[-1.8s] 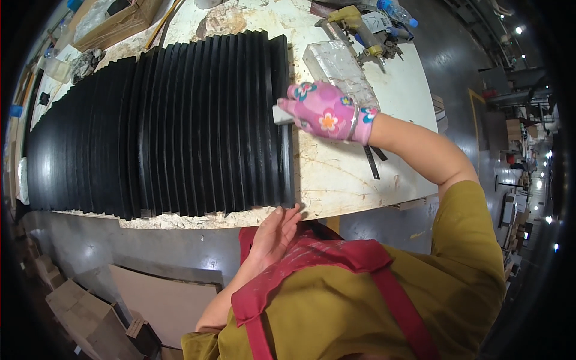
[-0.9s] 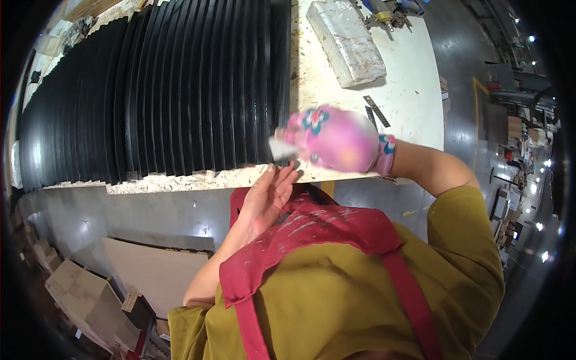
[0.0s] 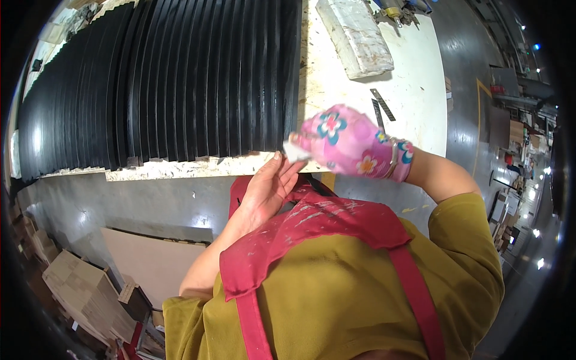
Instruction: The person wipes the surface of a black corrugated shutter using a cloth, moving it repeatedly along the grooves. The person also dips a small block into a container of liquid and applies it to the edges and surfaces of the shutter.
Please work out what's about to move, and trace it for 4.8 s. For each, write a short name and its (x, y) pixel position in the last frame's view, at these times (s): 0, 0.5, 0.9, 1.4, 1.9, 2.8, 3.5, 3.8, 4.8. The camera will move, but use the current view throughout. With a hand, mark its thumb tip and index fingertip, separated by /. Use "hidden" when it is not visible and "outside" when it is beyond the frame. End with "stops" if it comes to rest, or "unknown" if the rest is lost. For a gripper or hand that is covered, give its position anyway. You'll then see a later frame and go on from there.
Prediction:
small grey sanding block: (296, 150) (311, 83) (287, 154) (308, 131) (303, 112) (313, 18) (322, 47) (326, 45) (302, 14)
left hand: (275, 154)/(288, 154) (274, 155)/(289, 155) (278, 155)/(290, 152) (281, 152)/(292, 155) (277, 157)/(292, 158) (282, 158)/(293, 157) (262, 174)/(275, 170) (271, 168)/(284, 167) (267, 166)/(278, 160)
right hand: (314, 153)/(299, 131) (324, 106)/(310, 79) (303, 159)/(297, 146) (328, 147)/(311, 126) (320, 126)/(302, 99) (320, 31)/(315, 9) (325, 58)/(329, 40) (326, 55)/(331, 42) (307, 21)/(308, 2)

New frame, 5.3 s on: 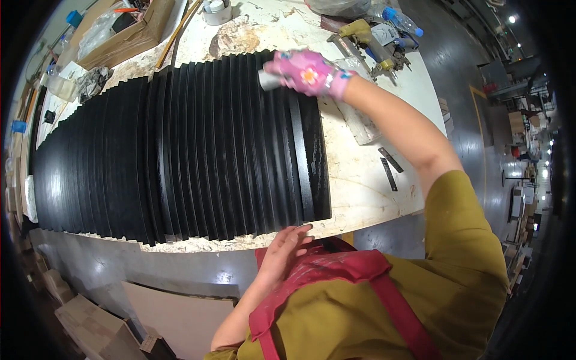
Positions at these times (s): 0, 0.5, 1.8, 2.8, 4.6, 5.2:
small grey sanding block: (270, 79) (262, 83) (263, 71) (268, 153) (267, 87) (229, 105)
left hand: (294, 234)/(298, 226) (293, 236)/(299, 227) (280, 234)/(290, 230) (279, 235)/(291, 233) stops
right hand: (280, 75)/(267, 69) (276, 80)/(260, 74) (276, 79)/(259, 68) (287, 159)/(273, 147) (275, 87)/(266, 74) (225, 101)/(237, 94)

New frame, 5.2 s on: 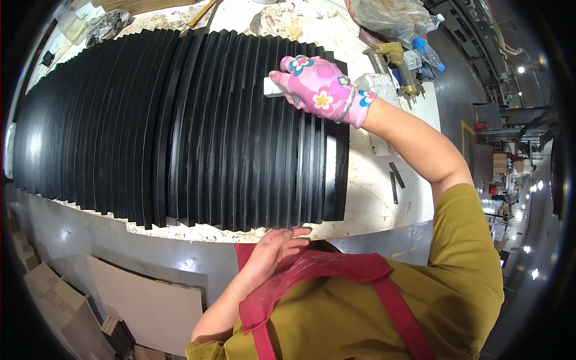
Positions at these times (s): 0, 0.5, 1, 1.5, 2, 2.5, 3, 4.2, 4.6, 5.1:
small grey sanding block: (275, 87) (278, 84) (267, 64) (275, 103) (274, 74) (275, 205) (282, 229) (273, 207) (282, 114) (252, 128)
left hand: (288, 232)/(302, 231) (289, 231)/(303, 231) (281, 237)/(293, 231) (265, 235)/(277, 229) (257, 234)/(267, 230) (251, 230)/(258, 229) (243, 233)/(251, 225) (231, 241)/(242, 231) (219, 241)/(231, 233) (223, 239)/(231, 227)
right hand: (274, 82)/(284, 79) (289, 94)/(279, 77) (279, 71)/(269, 54) (288, 104)/(280, 90) (281, 79)/(275, 57) (290, 216)/(272, 194) (295, 232)/(279, 211) (293, 219)/(273, 197) (294, 124)/(286, 98) (267, 133)/(252, 111)

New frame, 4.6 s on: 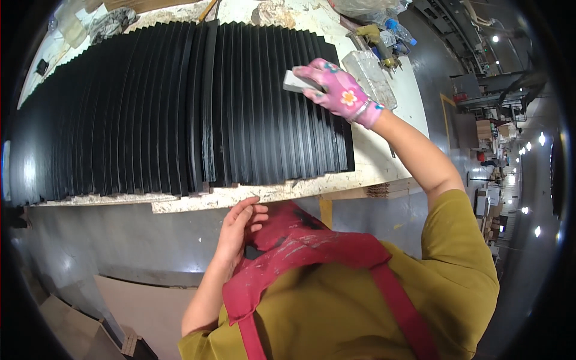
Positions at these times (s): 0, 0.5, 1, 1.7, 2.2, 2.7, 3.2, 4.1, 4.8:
small grey sanding block: (297, 83) (273, 96) (264, 67) (274, 52) (256, 50) (228, 32) (233, 36) (204, 12) (164, 37)
left hand: (250, 207)/(258, 199) (254, 204)/(257, 194) (250, 203)/(255, 196) (247, 204)/(252, 198) (250, 201)/(256, 195) (248, 197)/(254, 193) (249, 196)/(255, 193) (182, 209)/(186, 202) (193, 205)/(202, 201)
right hand: (308, 90)/(300, 70) (287, 99)/(272, 82) (274, 69)/(261, 61) (281, 41)/(274, 42) (267, 47)/(250, 40) (240, 36)/(232, 27) (239, 54)/(229, 39) (209, 17)/(203, 6) (175, 39)/(163, 29)

